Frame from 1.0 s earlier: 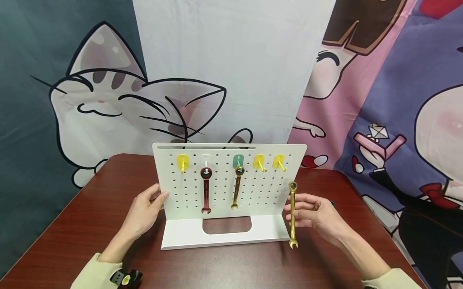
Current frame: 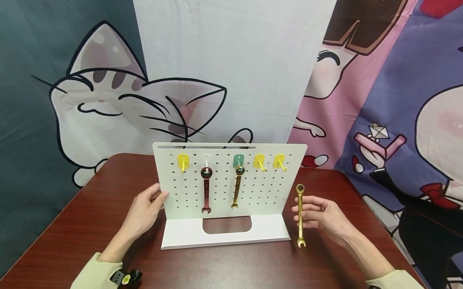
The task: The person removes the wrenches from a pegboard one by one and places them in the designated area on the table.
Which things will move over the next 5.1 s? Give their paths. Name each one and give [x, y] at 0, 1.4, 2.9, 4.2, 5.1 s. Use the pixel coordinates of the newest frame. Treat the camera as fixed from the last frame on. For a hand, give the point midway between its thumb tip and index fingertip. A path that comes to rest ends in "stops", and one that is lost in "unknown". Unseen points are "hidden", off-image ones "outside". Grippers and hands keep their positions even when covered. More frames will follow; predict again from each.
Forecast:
gold combination wrench: [300, 216] [310, 220] [325, 226] [334, 227] [336, 228]
right hand: [297, 209] [307, 211] [319, 218] [331, 219] [333, 220]

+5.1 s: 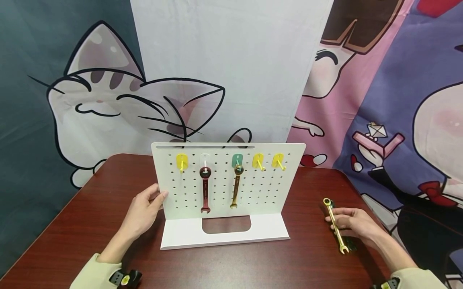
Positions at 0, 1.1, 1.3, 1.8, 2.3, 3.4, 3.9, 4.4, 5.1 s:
right hand: [332, 219] [331, 219] [331, 219] [333, 216] [327, 209] [309, 205] [299, 205] [290, 204] [279, 204]

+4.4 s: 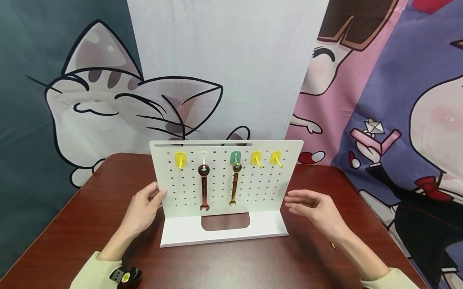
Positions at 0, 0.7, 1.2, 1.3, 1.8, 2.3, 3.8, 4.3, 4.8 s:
right hand: [288, 201] [278, 201] [272, 198] [270, 198] [263, 195] [255, 193] [240, 189] [237, 188] [235, 189]

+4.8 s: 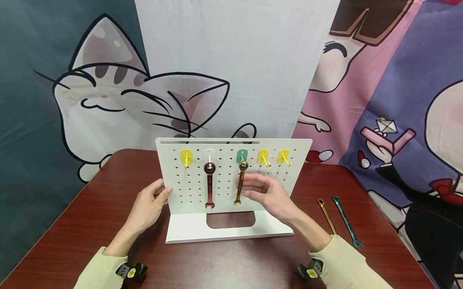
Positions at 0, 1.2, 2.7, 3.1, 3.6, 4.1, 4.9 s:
gold combination wrench: [240, 183] [244, 195] [246, 199] [251, 198] [258, 201] [263, 204] [271, 208]
right hand: [241, 187] [242, 194] [244, 196] [247, 196] [254, 199] [260, 202] [269, 205]

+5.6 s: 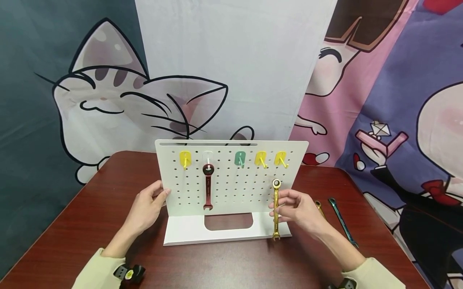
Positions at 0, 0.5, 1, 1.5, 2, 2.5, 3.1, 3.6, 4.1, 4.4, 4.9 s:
gold combination wrench: [276, 210] [281, 212] [282, 213] [286, 214] [291, 216] [296, 218] [299, 219] [303, 218] [308, 219] [312, 219] [318, 220]
right hand: [274, 206] [278, 208] [280, 209] [284, 210] [287, 212] [292, 212] [295, 213] [299, 211] [304, 211] [308, 211] [315, 212]

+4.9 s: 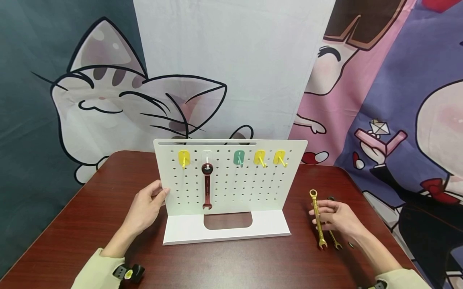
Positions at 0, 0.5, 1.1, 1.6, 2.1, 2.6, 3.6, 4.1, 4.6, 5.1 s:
right hand: [314, 211] [319, 217] [321, 216] [321, 218] [321, 217] [321, 217] [320, 207] [310, 200] [305, 199] [299, 198]

